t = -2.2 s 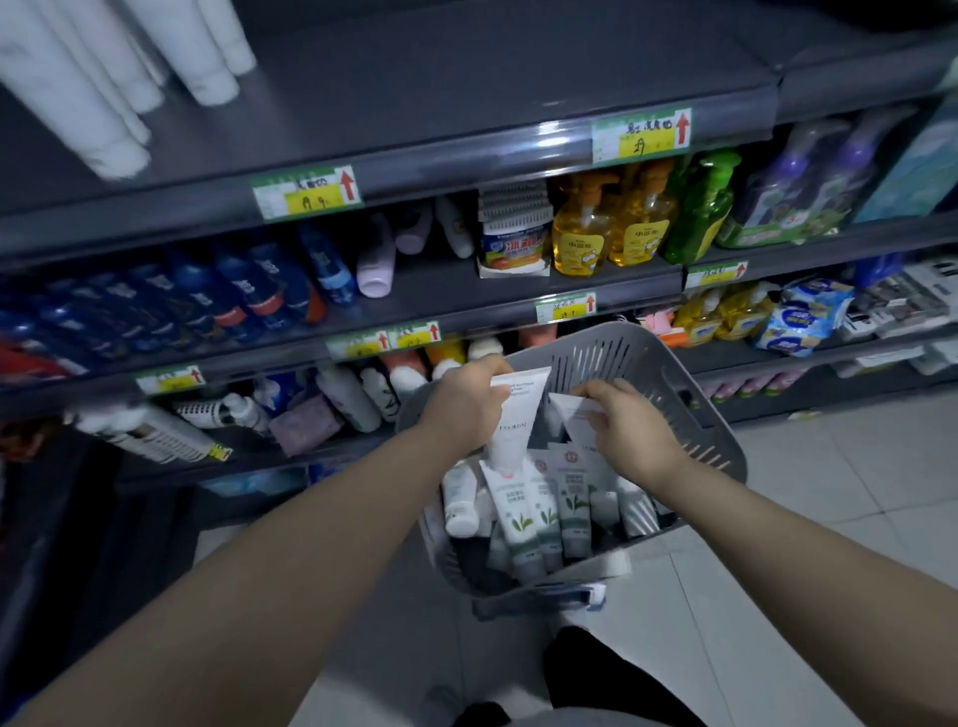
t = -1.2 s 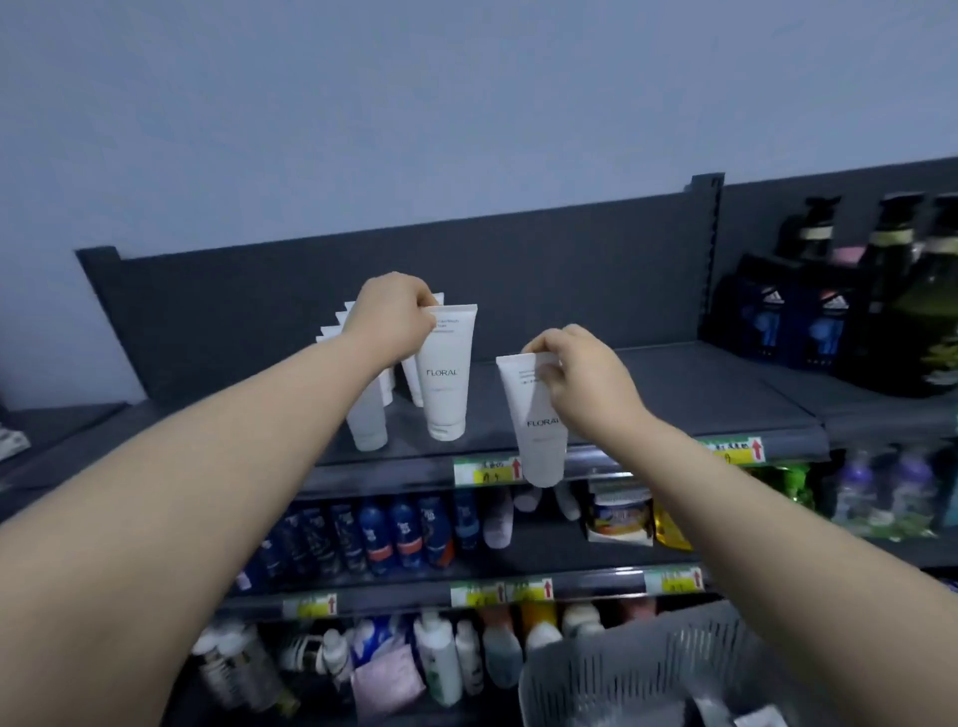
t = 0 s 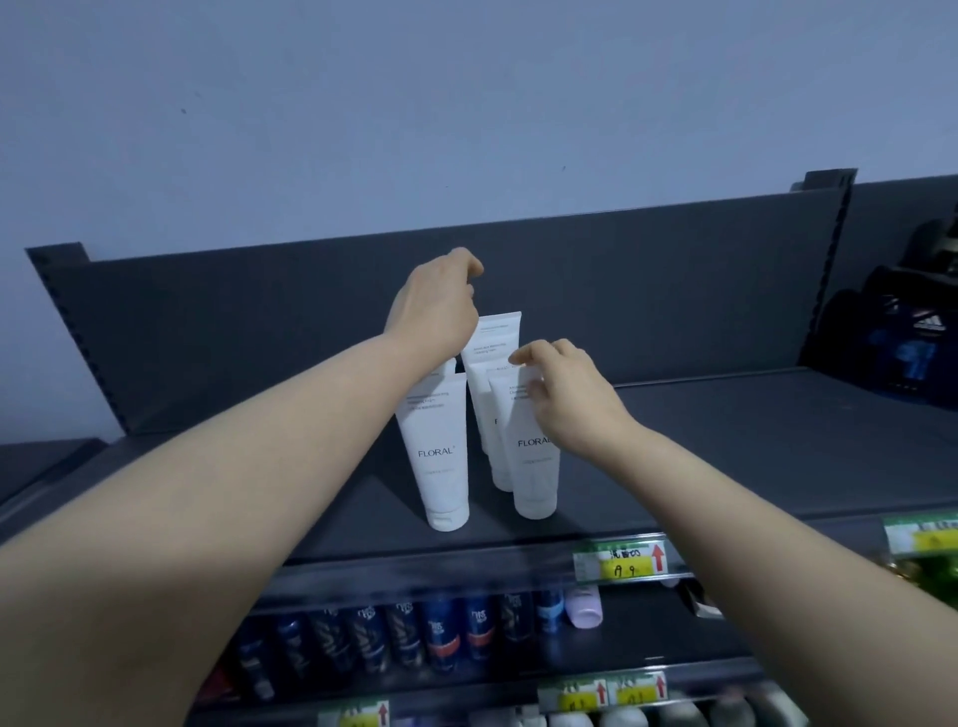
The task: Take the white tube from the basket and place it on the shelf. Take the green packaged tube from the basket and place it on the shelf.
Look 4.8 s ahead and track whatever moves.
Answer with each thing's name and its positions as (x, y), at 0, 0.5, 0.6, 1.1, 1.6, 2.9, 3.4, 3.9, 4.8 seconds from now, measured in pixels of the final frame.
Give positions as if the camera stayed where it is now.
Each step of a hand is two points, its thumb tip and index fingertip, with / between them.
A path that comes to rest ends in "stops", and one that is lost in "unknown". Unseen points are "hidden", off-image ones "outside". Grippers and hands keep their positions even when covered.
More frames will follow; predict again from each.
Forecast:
white tube with green leaf print: outside outside outside outside outside outside outside (857, 708) (574, 373)
white tube with green leaf print: outside outside outside outside outside outside outside outside (677, 410)
left hand: (452, 281)/(471, 260) (559, 357)/(554, 328) (591, 394)/(581, 357) (755, 688)/(748, 609) outside outside outside (845, 626)/(851, 617) (575, 318)/(582, 323)
right hand: (546, 386)/(515, 356) (672, 444)/(660, 390) (699, 472)/(686, 412) (857, 696)/(825, 630) outside outside outside outside/(957, 651) (693, 354)/(665, 354)

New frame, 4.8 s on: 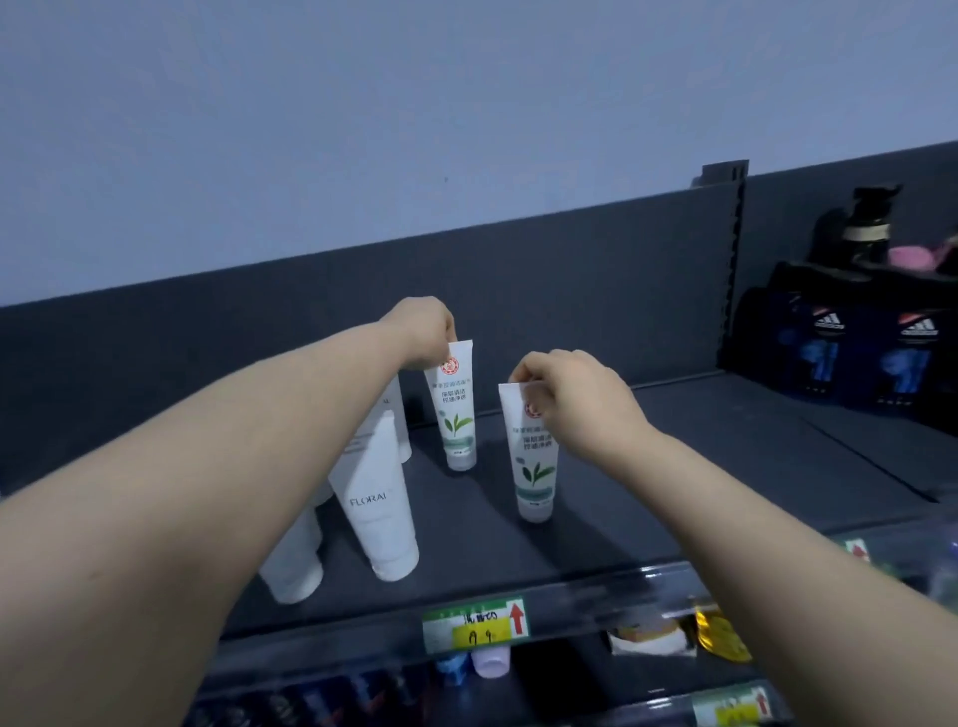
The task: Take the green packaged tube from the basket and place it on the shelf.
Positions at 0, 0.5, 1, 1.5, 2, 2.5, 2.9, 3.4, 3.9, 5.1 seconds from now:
white tube with green leaf print: (454, 405) (449, 408) (447, 375) stops
white tube with green leaf print: (531, 450) (481, 439) (459, 439) stops
left hand: (440, 348)/(448, 353) (440, 346)/(451, 343) (398, 317)/(416, 295) (452, 406)/(455, 365) outside/(632, 696) outside outside outside outside outside
right hand: (543, 387)/(514, 389) (482, 373)/(460, 375) (462, 375)/(447, 358) (573, 481)/(558, 434) outside/(720, 692) outside outside outside outside outside

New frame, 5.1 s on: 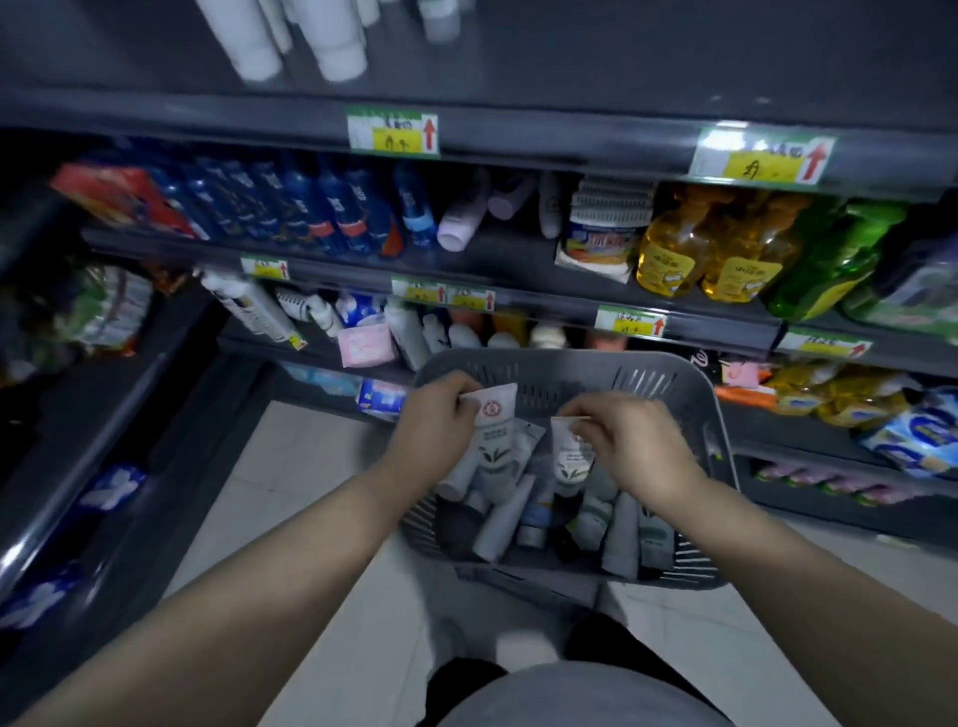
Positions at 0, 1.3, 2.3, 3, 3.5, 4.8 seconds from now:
white tube with green leaf print: (494, 439) outside outside hidden hidden hidden
white tube with green leaf print: (570, 454) outside outside outside stops
white tube with green leaf print: (656, 532) (656, 532) (656, 532) (656, 532) (656, 532) (656, 508)
left hand: (470, 396)/(478, 395) outside outside outside (458, 284)/(466, 252) (527, 446)/(527, 444)
right hand: (575, 422)/(559, 415) outside outside (517, 57)/outside (590, 351)/(583, 293) (642, 455)/(641, 439)

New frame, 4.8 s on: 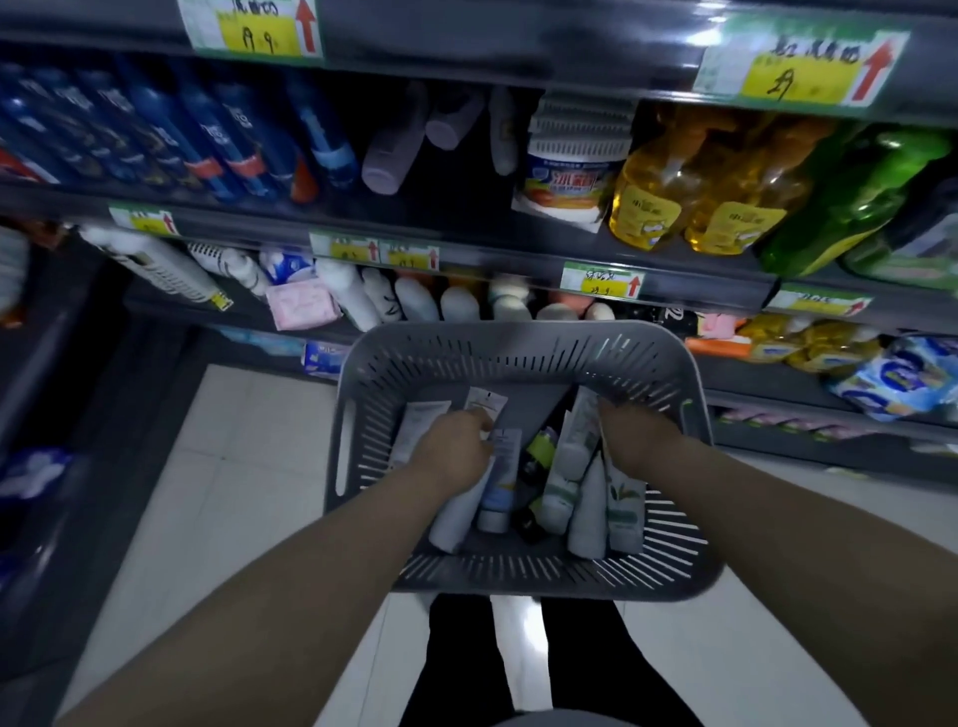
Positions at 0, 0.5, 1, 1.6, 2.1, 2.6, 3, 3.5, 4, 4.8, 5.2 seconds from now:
white tube with teal seaweed print: hidden hidden hidden (593, 410) (557, 436) (520, 492) (477, 446) (399, 192) outside outside outside
white tube with green leaf print: (626, 495) (620, 477) (808, 429) (753, 442) (749, 425) (781, 456) (617, 501) (608, 325) outside outside outside
left hand: (483, 430)/(482, 426) (499, 425)/(501, 429) (619, 397)/(616, 408) (609, 423)/(589, 430) (576, 457)/(551, 446) (550, 455)/(540, 437) (488, 400)/(489, 382) (365, 2)/outside unknown
right hand: (611, 432)/(610, 412) (633, 439)/(598, 411) (861, 371)/(822, 309) (785, 438)/(752, 392) (785, 405)/(750, 374) (804, 434)/(774, 386) (667, 460)/(617, 387) (686, 182)/(605, 99) unknown

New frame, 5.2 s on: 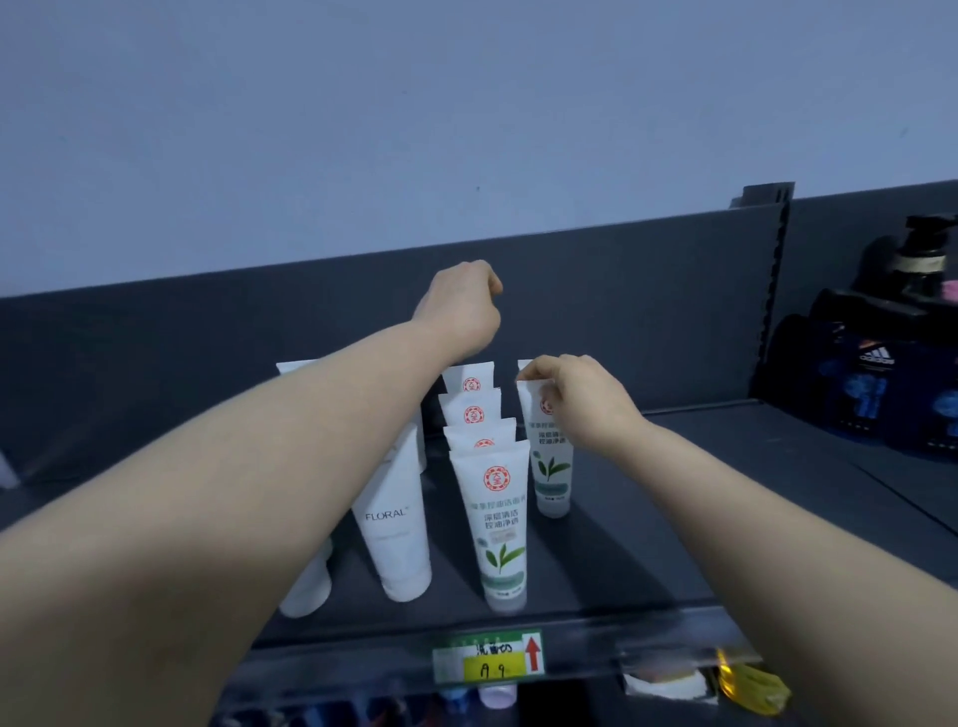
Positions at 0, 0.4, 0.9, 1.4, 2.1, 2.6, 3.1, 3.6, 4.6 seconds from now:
left hand: (473, 299)/(492, 282) (490, 307)/(514, 281) (667, 641)/(657, 566) outside outside outside outside outside outside
right hand: (562, 390)/(521, 376) (601, 402)/(578, 358) (849, 672)/(770, 589) outside outside outside outside outside outside

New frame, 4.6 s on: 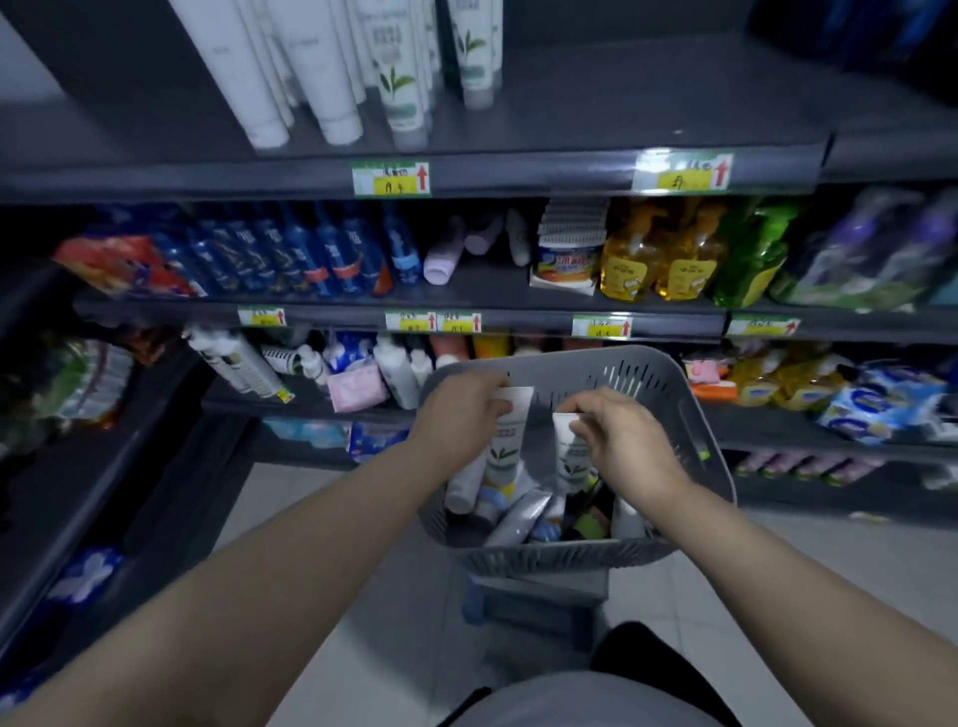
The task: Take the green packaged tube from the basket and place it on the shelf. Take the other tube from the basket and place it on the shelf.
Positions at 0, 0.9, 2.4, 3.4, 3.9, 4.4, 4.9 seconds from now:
white tube with green leaf print: (506, 435) (488, 31) outside hidden hidden hidden hidden
white tube with green leaf print: (570, 453) (611, 118) (471, 45) (471, 45) (471, 45) hidden hidden
left hand: (502, 395)/(502, 400) outside outside (497, 372)/(506, 360) (515, 446)/(507, 453) (505, 467)/(502, 468) (520, 471)/(516, 460)
right hand: (578, 421)/(561, 410) (642, 13)/outside outside (616, 389)/(599, 354) (628, 451)/(608, 426) (615, 465)/(622, 478) (606, 478)/(601, 477)

